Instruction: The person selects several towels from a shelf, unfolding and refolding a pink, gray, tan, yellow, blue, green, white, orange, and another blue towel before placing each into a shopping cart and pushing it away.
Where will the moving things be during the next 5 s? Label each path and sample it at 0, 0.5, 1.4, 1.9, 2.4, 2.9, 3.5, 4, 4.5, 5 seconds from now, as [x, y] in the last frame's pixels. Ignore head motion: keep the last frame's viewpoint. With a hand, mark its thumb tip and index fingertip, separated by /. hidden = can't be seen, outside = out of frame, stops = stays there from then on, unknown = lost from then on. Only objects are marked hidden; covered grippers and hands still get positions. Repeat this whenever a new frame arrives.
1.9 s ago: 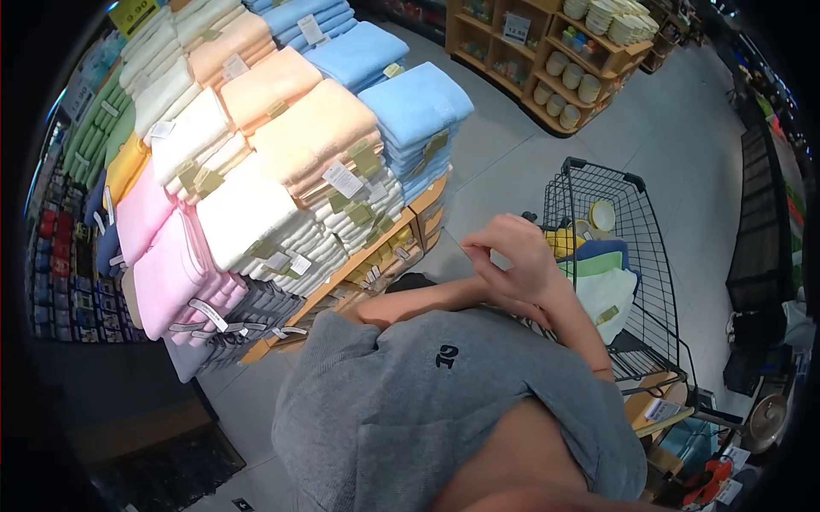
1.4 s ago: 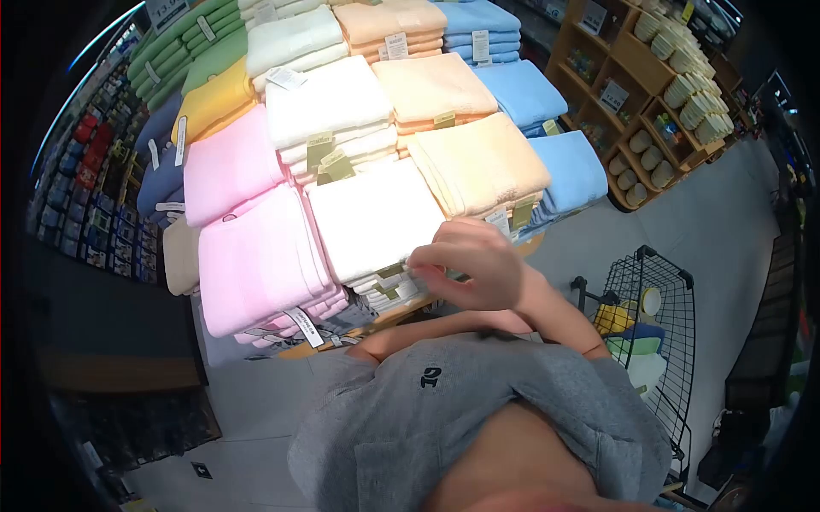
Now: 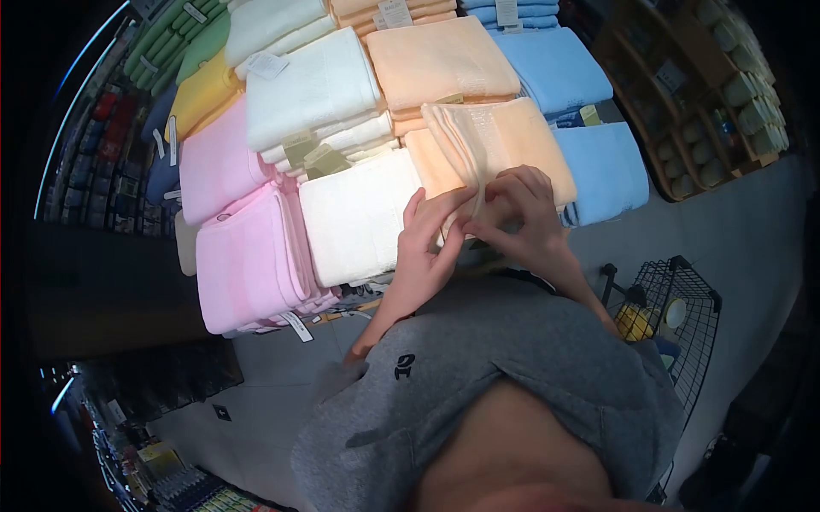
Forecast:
pale orange towel: [500, 148] [512, 148] [494, 162] [495, 163] [492, 163] [485, 190] [408, 235] [565, 272] [547, 304] [560, 357]
left hand: [463, 220]/[468, 196] [454, 216]/[441, 195] [450, 214]/[441, 194] [462, 221]/[438, 198] [459, 251]/[454, 231] [265, 213]/[277, 180] [282, 288]/[294, 273] [408, 368]/[407, 346] [483, 385]/[499, 365] [569, 409]/[576, 394]
right hand: [479, 218]/[492, 197] [476, 221]/[488, 208] [611, 190]/[605, 193] [578, 236]/[583, 238] [477, 245]/[488, 241] [697, 160]/[688, 166] [559, 203]/[564, 179] [662, 241]/[652, 212] [594, 341]/[587, 316] [582, 363]/[570, 341]

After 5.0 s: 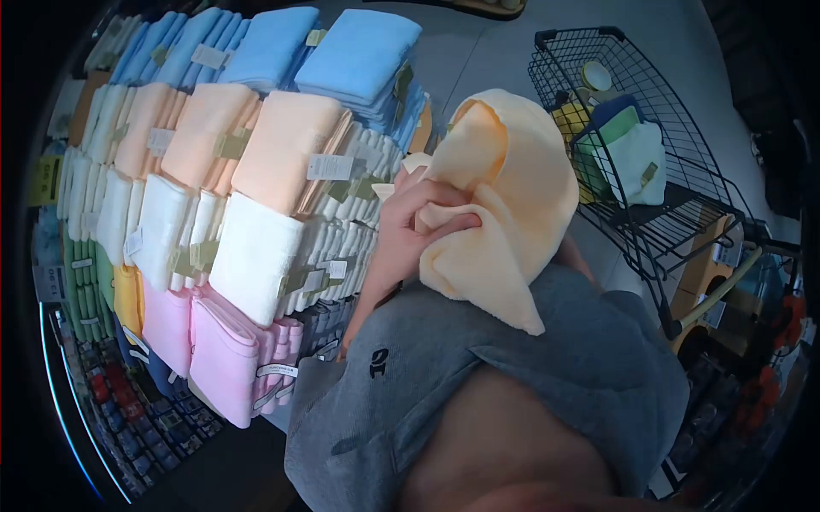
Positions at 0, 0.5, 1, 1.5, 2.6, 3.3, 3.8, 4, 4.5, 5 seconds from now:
pale orange towel: [502, 198] [626, 156] [652, 145] stops
light blue towel: [359, 55] [359, 55] [359, 55] [359, 55] [344, 19] [304, 58] [345, 42] [336, 59] [382, 31] [497, 89]
left hand: [476, 222]/[461, 203] [666, 153]/[666, 134] [622, 153]/[614, 156] [435, 77]/[438, 78] [384, 72]/[346, 54] [324, 60]/[309, 54] [310, 57]/[315, 48] [281, 88]/[280, 68] [329, 41]/[345, 33] outside
right hand: [464, 176]/[441, 174] [689, 177]/[669, 164] [672, 185]/[661, 180] [543, 86]/[539, 104] outside [362, 49]/[336, 26] [356, 52]/[334, 39] [362, 50]/[345, 41] [356, 63]/[345, 41] [517, 44]/[507, 22]

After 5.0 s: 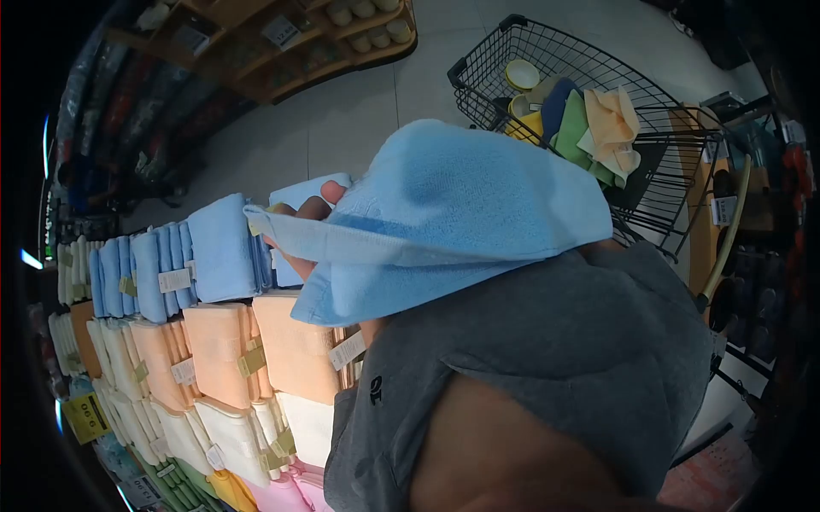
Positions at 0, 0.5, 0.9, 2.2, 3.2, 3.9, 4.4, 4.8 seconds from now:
light blue towel: [455, 218] [585, 92] [600, 110] [575, 120] stops
black wire shopping cart: [596, 134] [596, 134] [596, 134] [599, 143] [607, 152] [649, 192] [644, 258] [623, 318]
left hand: [277, 240]/[285, 201] [484, 22]/[481, 16] [599, 98]/[597, 81] [543, 169]/[539, 158] [625, 265]/[625, 260] [684, 305]/[693, 283] [642, 371]/[655, 357] [558, 435]/[557, 431]
right hand: [458, 211]/[432, 175] [689, 105]/[670, 81] [648, 99]/[651, 99] [725, 214]/[723, 231] [723, 205]/[720, 215] [718, 232]/[713, 237] [698, 310]/[693, 311] [633, 404]/[634, 401]

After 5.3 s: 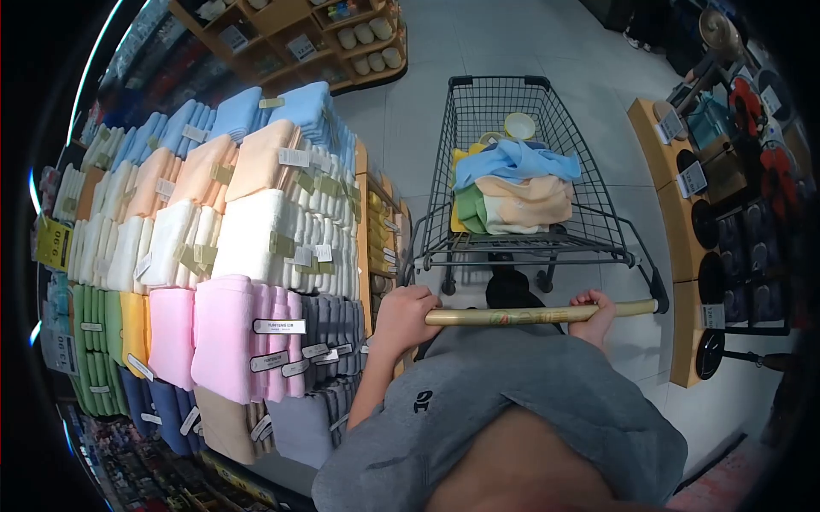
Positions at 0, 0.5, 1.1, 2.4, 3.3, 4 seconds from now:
black wire shopping cart: [519, 192] [537, 155] [550, 66] outside outside outside
left hand: [443, 316]/[436, 310] [451, 255]/[451, 247] [469, 113]/[466, 108] [500, 4]/[496, 4] outside outside
right hand: [593, 289]/[595, 294] [599, 237]/[602, 241] [586, 112]/[581, 117] [566, 9]/[557, 13] outside outside

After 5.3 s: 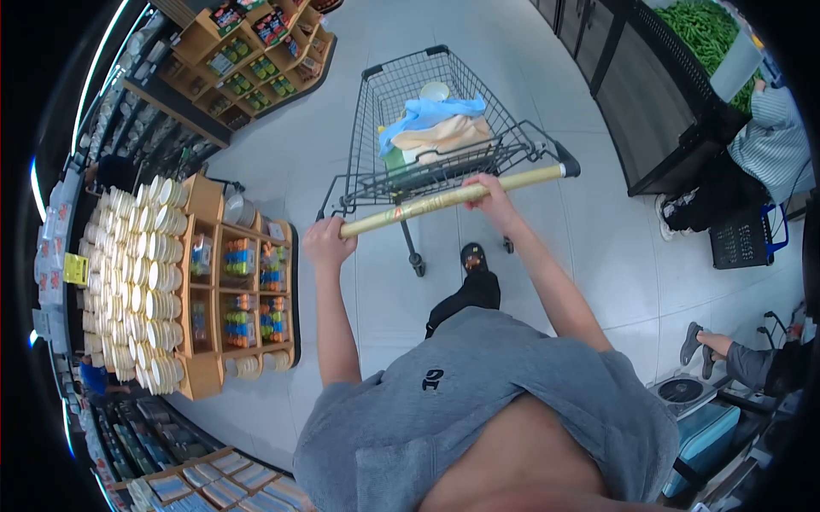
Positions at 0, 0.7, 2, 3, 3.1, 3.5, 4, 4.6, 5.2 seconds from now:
black wire shopping cart: [436, 131] [410, 52] [389, 17] [408, 33] [421, 52] [509, 149] outside hidden hidden
left hand: [349, 226]/[344, 231] [367, 111]/[363, 117] [394, 45]/[390, 38] [501, 78]/[472, 67] [551, 134]/[517, 120] [706, 312]/[679, 321] outside unknown
right hand: [482, 174]/[464, 186] [476, 71]/[465, 76] [457, 10]/[458, 11] [508, 9]/[508, 11] [542, 21]/[540, 23] [642, 52]/[642, 57] [775, 429]/[770, 424] unknown

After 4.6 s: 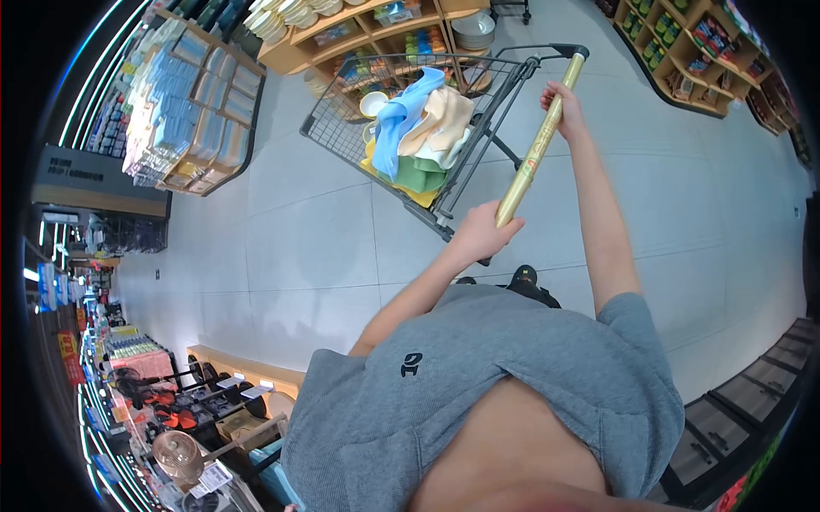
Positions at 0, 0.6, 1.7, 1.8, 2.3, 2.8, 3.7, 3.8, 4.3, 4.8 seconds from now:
black wire shopping cart: [423, 131] [428, 146] [412, 114] [411, 109] [427, 83] [436, 64] [512, 79] [528, 82] [608, 80] [693, 96]
left hand: [522, 226]/[508, 221] [503, 253]/[486, 256] [571, 213]/[553, 234] [574, 209]/[556, 231] [570, 168]/[549, 182] [555, 165]/[524, 170] [591, 142]/[581, 156] [607, 146]/[598, 161] [672, 152]/[666, 164] [731, 166]/[726, 158]
right hand: [555, 77]/[552, 82] [532, 74]/[534, 76] [539, 49]/[538, 51] [540, 50]/[539, 51] [538, 66]/[536, 72] [567, 66]/[558, 75] [578, 52]/[580, 59] [595, 55]/[595, 62] [661, 68]/[658, 77] [684, 59]/[671, 61]

